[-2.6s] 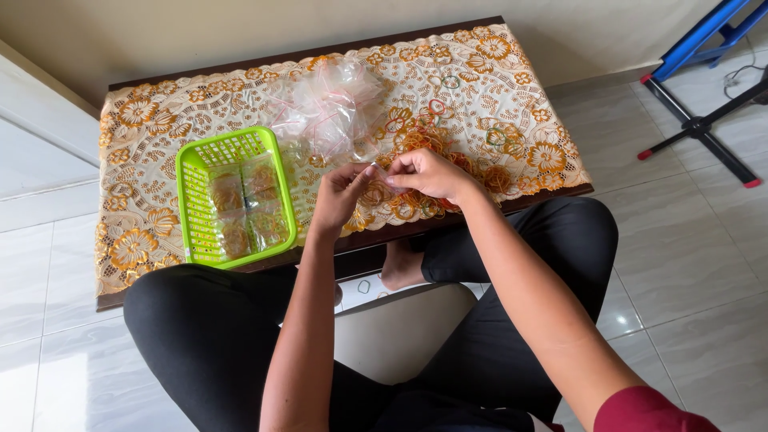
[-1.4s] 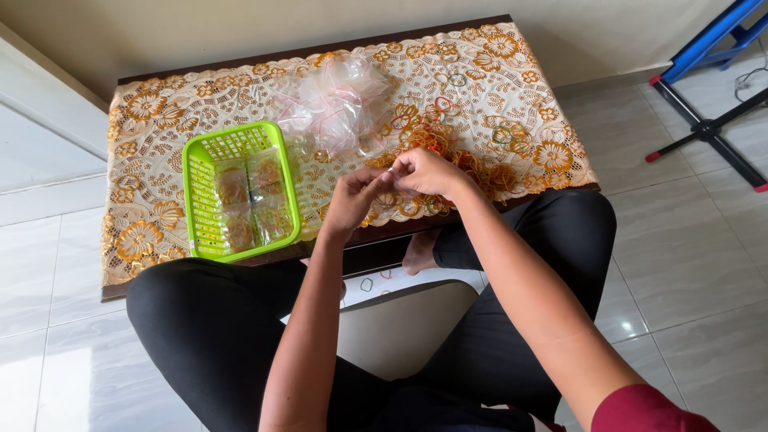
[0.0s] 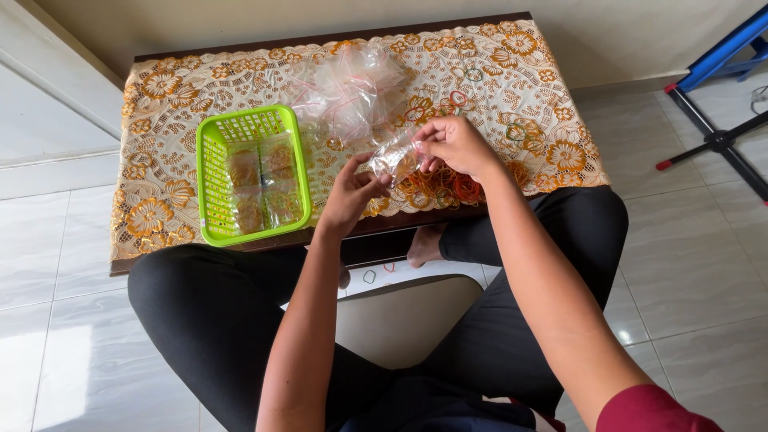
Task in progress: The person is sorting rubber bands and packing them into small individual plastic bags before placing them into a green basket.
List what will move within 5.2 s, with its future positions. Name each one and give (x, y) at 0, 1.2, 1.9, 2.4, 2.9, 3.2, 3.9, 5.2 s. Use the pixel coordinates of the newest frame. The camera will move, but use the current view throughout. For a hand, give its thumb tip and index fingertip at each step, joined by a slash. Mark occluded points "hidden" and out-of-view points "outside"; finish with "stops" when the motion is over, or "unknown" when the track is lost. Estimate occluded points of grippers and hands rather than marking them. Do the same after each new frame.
small clear zip bag with yellow rubber bands: (395, 157) (387, 180) (373, 180) (376, 180) (382, 178) (384, 179) (382, 176) (387, 181)
yellow rubber band: hidden hidden hidden (424, 160) (409, 152) (398, 166) (388, 156) hidden
left hand: (391, 179)/(377, 156) (406, 192)/(388, 156) (394, 182)/(364, 148) (395, 187)/(368, 151) (397, 191)/(376, 153) (398, 193)/(381, 153) (403, 186)/(376, 151) (386, 158)/(388, 161)
right hand: (418, 147)/(414, 141) (398, 170)/(400, 167) (433, 170)/(435, 159) (434, 156)/(433, 153) (418, 149)/(416, 142) (407, 162)/(404, 156) (397, 147)/(392, 145) (398, 168)/(395, 171)

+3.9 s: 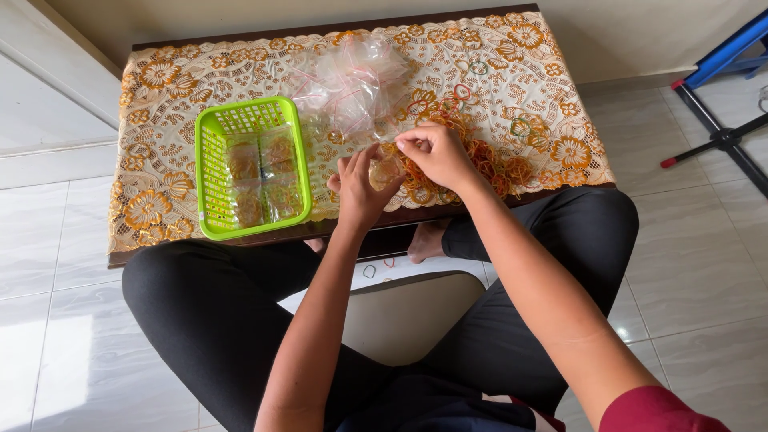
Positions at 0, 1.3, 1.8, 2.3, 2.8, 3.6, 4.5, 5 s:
small clear zip bag with yellow rubber bands: (384, 172) (389, 177) (398, 180) (393, 176) (376, 157) (384, 164) (395, 157) (387, 159)
left hand: (405, 181)/(378, 145) (388, 153)/(390, 156) (403, 162)/(404, 165) (387, 151)/(392, 155) (354, 135)/(364, 133) (386, 138)/(386, 148) (389, 150)/(392, 162) (369, 137)/(376, 143)
right hand: (400, 142)/(395, 139) (400, 164)/(397, 166) (402, 182)/(405, 177) (399, 153)/(402, 155) (384, 144)/(384, 140) (387, 143)/(384, 142) (400, 132)/(398, 133) (392, 135)/(390, 135)

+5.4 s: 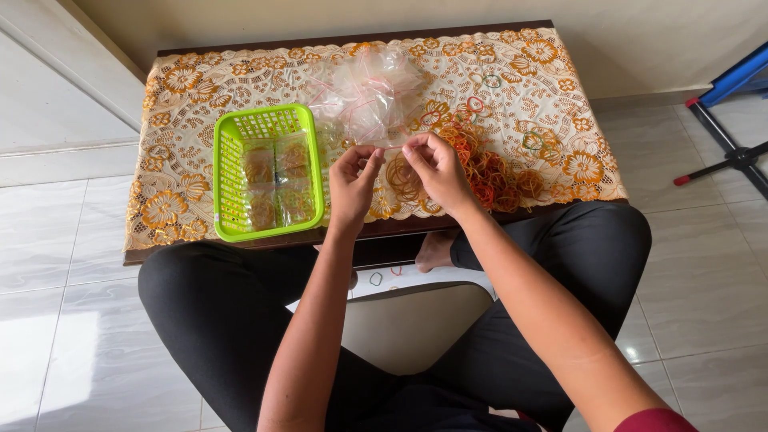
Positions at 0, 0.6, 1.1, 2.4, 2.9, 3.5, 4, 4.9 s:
left hand: (381, 148)/(384, 151) (397, 159)/(398, 160) (389, 156)/(393, 158) (396, 164)/(398, 164) (384, 157)/(390, 157) (375, 151)/(378, 153) (370, 147)/(375, 150) (389, 152)/(396, 165)
right hand: (402, 149)/(401, 148) (395, 162)/(395, 158) (399, 161)/(400, 157) (396, 166)/(396, 163) (400, 164)/(398, 164) (408, 154)/(407, 154) (406, 153)/(405, 151) (397, 152)/(388, 166)

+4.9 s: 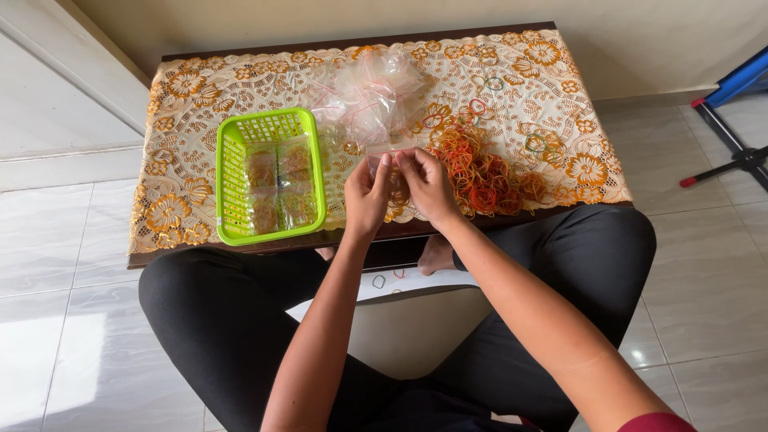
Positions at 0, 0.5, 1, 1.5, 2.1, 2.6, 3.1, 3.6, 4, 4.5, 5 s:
small clear zip bag with yellow rubber bands: (394, 175) (396, 178) (397, 177) (398, 178) (398, 177) (398, 175) (394, 169) (390, 170) (373, 161) (373, 160) (381, 169)
left hand: (390, 156)/(397, 168) (394, 161)/(401, 171) (394, 161)/(399, 173) (394, 156)/(402, 167) (391, 164)/(401, 169) (393, 159)/(406, 161) (375, 153)/(393, 162) (370, 151)/(388, 156) (349, 145)/(367, 143) (348, 144)/(365, 143) (360, 149)/(377, 147)
right hand: (397, 156)/(389, 169) (398, 154)/(393, 167) (402, 157)/(395, 164) (401, 158)/(394, 163) (400, 158)/(393, 163) (400, 157)/(391, 165) (411, 141)/(405, 170) (401, 150)/(394, 163) (392, 174)/(391, 185) (397, 180)/(398, 185) (398, 157)/(393, 167)

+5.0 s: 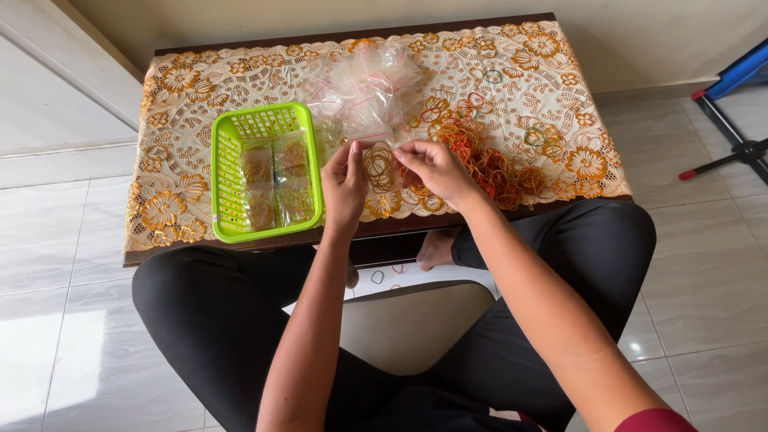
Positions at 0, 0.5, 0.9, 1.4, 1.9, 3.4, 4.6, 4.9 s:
small clear zip bag with yellow rubber bands: (378, 164) (380, 166) (374, 172) (333, 169) (286, 162) (284, 173) (291, 165) (291, 165)
left hand: (356, 145)/(373, 142) (360, 146)/(377, 144) (352, 152)/(363, 145) (316, 149)/(319, 146) (267, 155)/(270, 152) (282, 184)/(277, 163) (359, 146)/(355, 139) (375, 148)/(370, 139)
right hand: (395, 153)/(390, 162) (399, 152)/(396, 141) (389, 161)/(379, 149) (346, 162)/(337, 144) (298, 151)/(287, 144) (277, 187)/(290, 176) (381, 126)/(386, 123) (384, 125)/(388, 125)

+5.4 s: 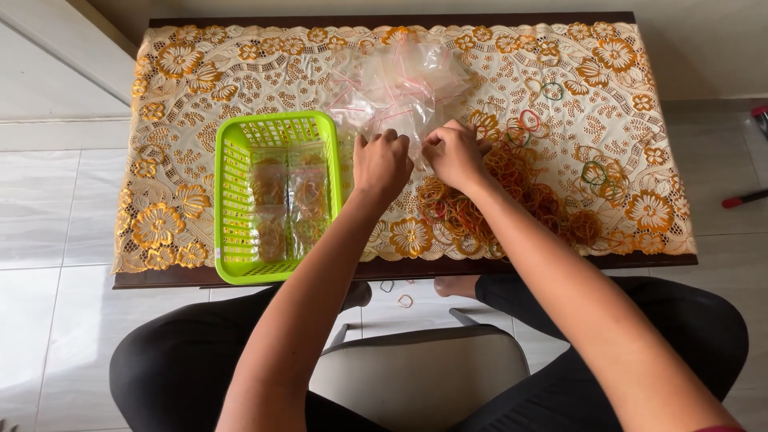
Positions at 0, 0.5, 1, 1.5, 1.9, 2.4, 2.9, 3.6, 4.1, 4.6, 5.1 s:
small empty clear zip bag: (415, 146) (431, 193) (450, 245) (439, 246) (430, 240) (431, 240) (438, 249) (447, 227) (437, 246) (434, 252) (427, 255)
left hand: (401, 160)/(401, 157) (429, 201)/(423, 201) (448, 260)/(444, 261) (432, 258)/(423, 260) (424, 259)/(415, 251) (429, 260)/(423, 247) (438, 278)/(439, 221) (416, 253)/(404, 216) (450, 287)/(433, 228) (444, 285)/(441, 231) (441, 274)/(423, 226)
right hand: (425, 145)/(428, 151) (442, 197)/(441, 208) (451, 249)/(447, 249) (446, 245)/(452, 247) (453, 242)/(458, 242) (452, 238)/(454, 239) (450, 248)/(453, 243) (481, 225)/(472, 222) (462, 235)/(456, 233) (444, 249)/(441, 242) (439, 261)/(445, 247)

